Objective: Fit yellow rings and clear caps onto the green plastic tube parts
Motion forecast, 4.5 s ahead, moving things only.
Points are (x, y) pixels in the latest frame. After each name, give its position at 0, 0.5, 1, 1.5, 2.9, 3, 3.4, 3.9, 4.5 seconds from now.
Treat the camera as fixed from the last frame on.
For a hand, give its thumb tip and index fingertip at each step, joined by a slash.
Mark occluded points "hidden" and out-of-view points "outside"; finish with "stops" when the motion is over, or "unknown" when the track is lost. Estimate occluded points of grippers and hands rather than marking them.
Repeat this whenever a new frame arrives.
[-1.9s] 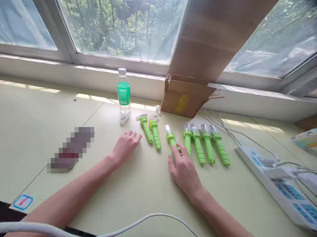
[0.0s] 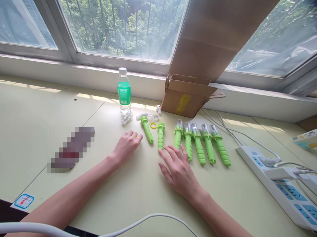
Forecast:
green tube without cap: (161, 136) (167, 142) (168, 149) (168, 152) (162, 154) (162, 154) (162, 155) stops
yellow ring: hidden hidden (141, 139) (143, 137) (150, 141) (150, 141) (151, 142) (149, 144) (148, 146)
left hand: (130, 143)/(138, 142) (135, 140)/(143, 136) (141, 140)/(146, 137) (143, 140)/(146, 137) (152, 146)/(154, 140) (153, 146)/(154, 140) (153, 148)/(154, 141) (153, 150)/(148, 145) (153, 152)/(148, 148)
right hand: (162, 163)/(159, 152) (163, 162)/(160, 154) (164, 161)/(161, 154) (165, 164)/(158, 156) (168, 163)/(163, 151) (169, 162)/(163, 150) (170, 163)/(162, 151) (173, 164)/(161, 153) (173, 165)/(160, 154)

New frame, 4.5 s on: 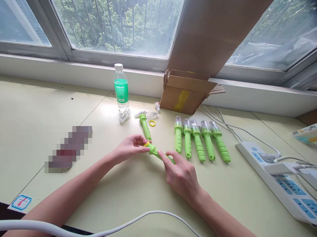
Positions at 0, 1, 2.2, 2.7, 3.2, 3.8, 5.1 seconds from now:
yellow ring: (147, 144) (148, 142) (149, 143) (150, 142) (150, 143) (152, 142) (153, 144)
left hand: (151, 150)/(147, 146) (153, 149)/(150, 143) (153, 149)/(146, 147) (154, 155)/(148, 146) (155, 157)/(148, 147) (155, 153)/(149, 147) (151, 151)/(150, 149)
right hand: (172, 162)/(159, 152) (167, 162)/(160, 150) (169, 162)/(160, 149) (167, 162)/(160, 148) (164, 163)/(160, 148) (163, 163)/(161, 149) (166, 160)/(156, 155)

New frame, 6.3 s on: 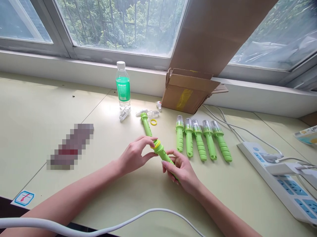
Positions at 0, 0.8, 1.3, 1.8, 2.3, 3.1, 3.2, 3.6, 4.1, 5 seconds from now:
right hand: (163, 161)/(163, 157) (165, 158)/(161, 161) (163, 161)/(162, 159) (164, 158)/(160, 159) (163, 160)/(162, 159) (166, 157)/(160, 166) (166, 157)/(160, 164) (163, 161)/(162, 158) (165, 159)/(163, 167) (162, 162)/(162, 160)

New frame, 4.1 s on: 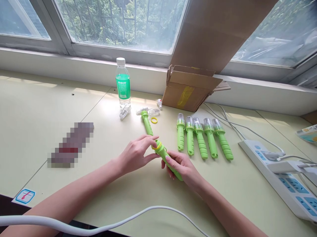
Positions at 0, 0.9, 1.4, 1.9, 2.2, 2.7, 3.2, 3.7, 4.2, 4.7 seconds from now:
right hand: (166, 157)/(163, 165) (163, 160)/(162, 158) (164, 161)/(162, 159) (165, 160)/(160, 157) (167, 159)/(159, 158) (163, 162)/(164, 158) (166, 157)/(162, 162) (162, 162)/(164, 160) (165, 158)/(162, 163) (165, 157)/(161, 161)

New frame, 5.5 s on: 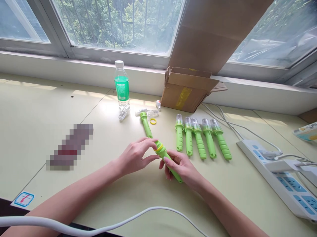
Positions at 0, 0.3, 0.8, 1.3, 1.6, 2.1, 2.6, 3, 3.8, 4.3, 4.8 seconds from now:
right hand: (164, 158)/(160, 161) (165, 157)/(158, 159) (162, 162)/(163, 159) (164, 157)/(160, 166) (163, 158)/(160, 164) (162, 162)/(161, 160) (164, 158)/(161, 168) (164, 157)/(161, 165) (166, 155)/(161, 165) (163, 162)/(162, 158) (165, 158)/(158, 158)

